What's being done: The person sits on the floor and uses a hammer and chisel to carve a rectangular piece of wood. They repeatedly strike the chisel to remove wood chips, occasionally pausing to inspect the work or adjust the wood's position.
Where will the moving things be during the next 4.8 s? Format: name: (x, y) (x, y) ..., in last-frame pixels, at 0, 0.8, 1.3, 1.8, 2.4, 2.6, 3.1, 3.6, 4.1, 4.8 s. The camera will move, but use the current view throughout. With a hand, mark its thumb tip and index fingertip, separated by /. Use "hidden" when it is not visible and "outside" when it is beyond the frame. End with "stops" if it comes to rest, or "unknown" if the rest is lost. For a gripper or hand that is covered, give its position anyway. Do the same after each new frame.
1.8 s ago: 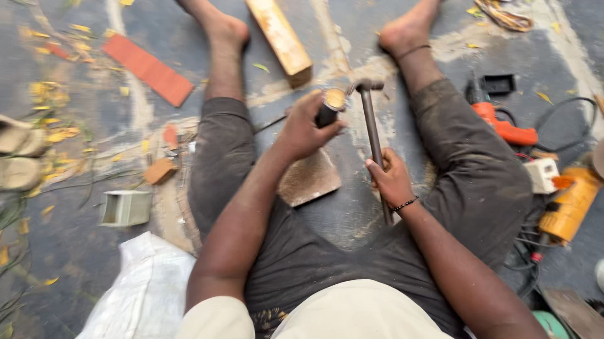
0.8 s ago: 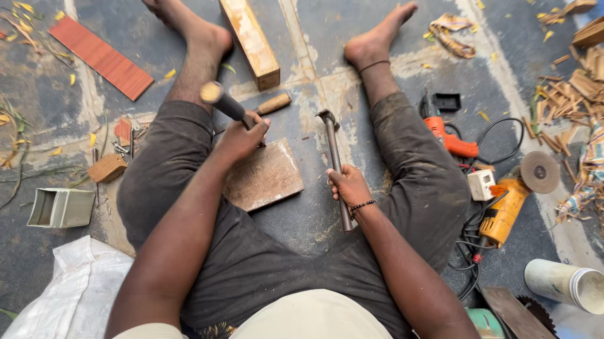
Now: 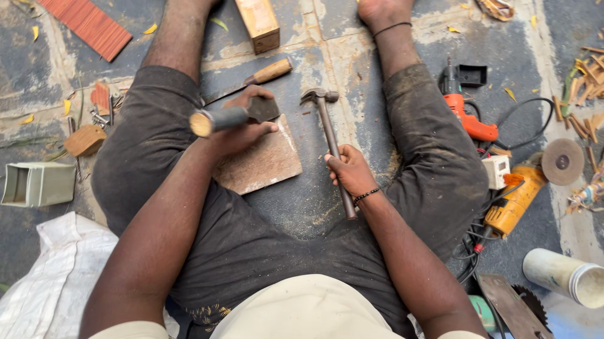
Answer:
claw hammer: (331, 141) (357, 105) (252, 32) (257, 23) (247, 39) (292, 69) (283, 77) (356, 29) (305, 68) (300, 9)
chisel with dark handle and wooden cap: (234, 117) (233, 109) (229, 103) (230, 102) (236, 104) (241, 109) (245, 110) (245, 99) (242, 100) (238, 97)
left hand: (278, 130)/(269, 96) (277, 125)/(266, 107) (280, 119)/(266, 104) (279, 118)/(264, 105) (280, 119)/(266, 105) (279, 119)/(265, 104) (281, 119)/(267, 105) (278, 112)/(262, 99) stops
right hand: (325, 157)/(329, 158) (337, 139)/(346, 148) (266, 89)/(291, 93) (267, 80)/(291, 80) (265, 76)/(291, 68) (300, 72)/(310, 63) (300, 57)/(307, 57) (303, 42)/(327, 58) (322, 59)/(329, 60) (292, 29)/(292, 21)

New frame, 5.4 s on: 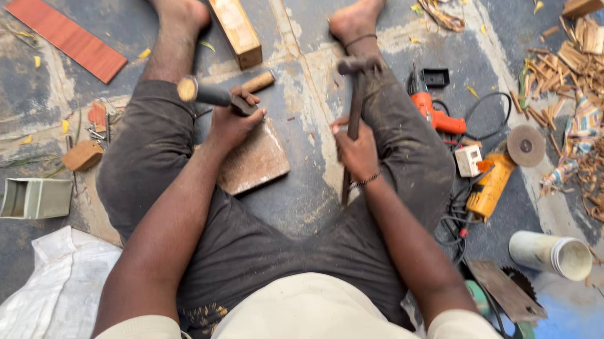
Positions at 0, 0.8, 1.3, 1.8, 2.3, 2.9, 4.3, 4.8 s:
claw hammer: (355, 113) (334, 108) (302, 36) (306, 25) (287, 46) (286, 39) (296, 61) (299, 19)
chisel with dark handle and wooden cap: (219, 97) (227, 93) (236, 95) (246, 95) (235, 93) (236, 96) (244, 104) (227, 89)
right hand: (335, 132)/(334, 131) (320, 129)/(317, 124) (300, 33)/(300, 36) (329, 42)/(328, 44) (310, 26)/(307, 27) (311, 32)/(312, 29) (321, 42)/(319, 39) (316, 42)/(327, 44)

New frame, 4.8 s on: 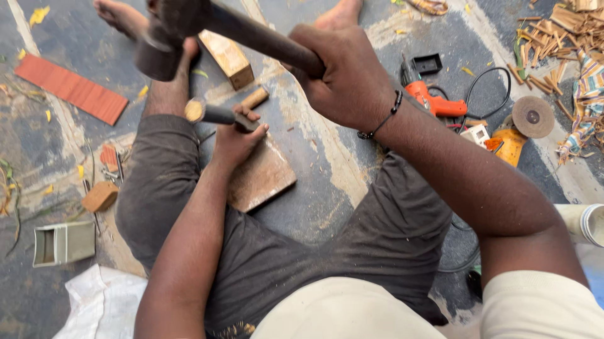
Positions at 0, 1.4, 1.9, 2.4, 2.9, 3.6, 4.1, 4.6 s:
claw hammer: (269, 42) (292, 75) (284, 47) (296, 29) (363, 80) (347, 141) (363, 82) (241, 50)
chisel with dark handle and wooden cap: (223, 116) (243, 109) (241, 107) (247, 106) (231, 99) (229, 129) (233, 125) (241, 128)
left hand: (267, 127)/(251, 117) (270, 129)/(254, 119) (269, 127)/(254, 119) (271, 129)/(257, 122) (270, 123)/(254, 118) (277, 139)/(258, 128) stops
right hand: (290, 60)/(301, 61) (313, 67)/(311, 63) (316, 61)/(315, 56) (313, 61)/(321, 59) (336, 109)/(339, 118) (331, 150)/(331, 153) (330, 112)/(334, 118) (281, 61)/(276, 53)

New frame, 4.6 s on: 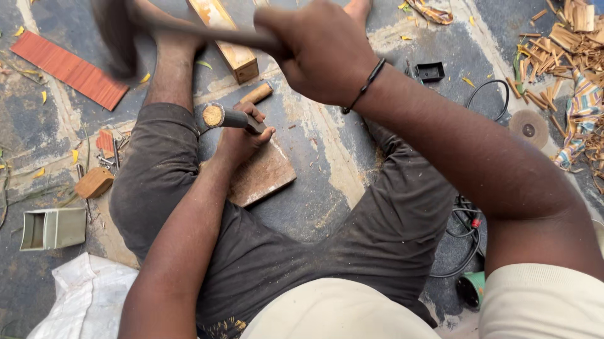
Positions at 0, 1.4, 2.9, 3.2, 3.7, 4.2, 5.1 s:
claw hammer: (241, 38) (314, 80) (321, 53) (332, 77) (402, 27) (396, 39) (378, 53)
chisel with dark handle and wooden cap: (235, 120) (253, 105) (254, 100) (257, 89) (263, 89) (269, 102) (272, 90)
left hand: (271, 131)/(255, 119) (273, 125)/(258, 106) (274, 125)/(260, 109) (276, 122)/(263, 106) (276, 124)/(263, 110) (278, 129)/(268, 107) (277, 126)/(268, 101)
right hand: (279, 53)/(274, 44) (330, 69)/(327, 60) (338, 44)/(329, 37) (341, 68)/(335, 65) (367, 50)/(368, 55) (361, 44)/(361, 50) (368, 56)/(369, 49)

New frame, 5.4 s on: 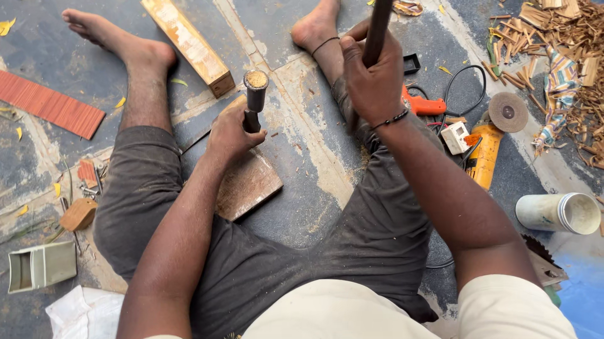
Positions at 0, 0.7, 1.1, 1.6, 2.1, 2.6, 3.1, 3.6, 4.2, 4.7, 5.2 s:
claw hammer: (377, 33) (351, 37) (321, 67) (338, 135) (328, 142) (321, 110) (232, 90) (220, 96) (180, 75) (178, 30) (266, 82)
chisel with dark handle and wooden cap: (255, 102) (252, 108) (254, 112) (211, 120) (204, 137) (210, 143) (214, 148) (218, 145) (211, 146) (211, 143) (216, 136)
left hand: (263, 133)/(252, 114) (263, 132)/(251, 113) (261, 133)/(248, 116) (254, 142)/(237, 132) (257, 150)/(241, 137) (260, 151)/(244, 139) (260, 152)/(244, 141) (259, 149)/(242, 140) (258, 148)/(241, 139) stops
right hand: (343, 49)/(347, 49) (340, 62)/(345, 62) (326, 87)/(333, 85) (321, 146)/(326, 147) (312, 153)/(316, 156) (299, 134)/(303, 140) (241, 106)/(251, 96) (222, 85)/(240, 79) (209, 75)/(215, 65) (216, 86)/(230, 77) (268, 65)/(275, 62)

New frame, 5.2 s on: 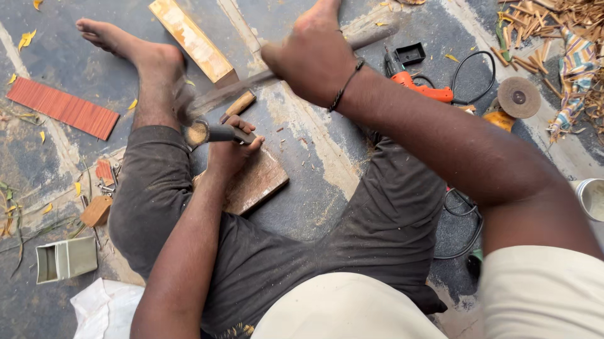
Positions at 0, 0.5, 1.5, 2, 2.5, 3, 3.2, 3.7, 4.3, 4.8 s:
claw hammer: (264, 75) (327, 22) (291, 30) (308, 20) (298, 49) (289, 17) (330, 39) (298, 91) (381, 89) (352, 61)
chisel with dark handle and wooden cap: (223, 133) (215, 130) (220, 138) (214, 136) (216, 136) (222, 132) (218, 131) (219, 125) (234, 113) (242, 113)
left hand: (261, 142)/(243, 134) (262, 138)/(245, 130) (263, 145)/(247, 136) (257, 141)/(241, 132) (262, 143)/(247, 133) (261, 140)/(245, 130) (261, 140)/(245, 130) (261, 136)/(243, 120) (264, 137)/(248, 130) (263, 136)/(248, 128)
right hand: (265, 57)/(273, 53) (289, 30)/(305, 54) (255, 50)/(273, 63) (266, 32)/(282, 46) (283, 0)/(271, 27) (295, 39)/(307, 45) outside/(326, 10) (318, 85)/(323, 83) (348, 103)/(351, 113) (341, 36)/(337, 50)

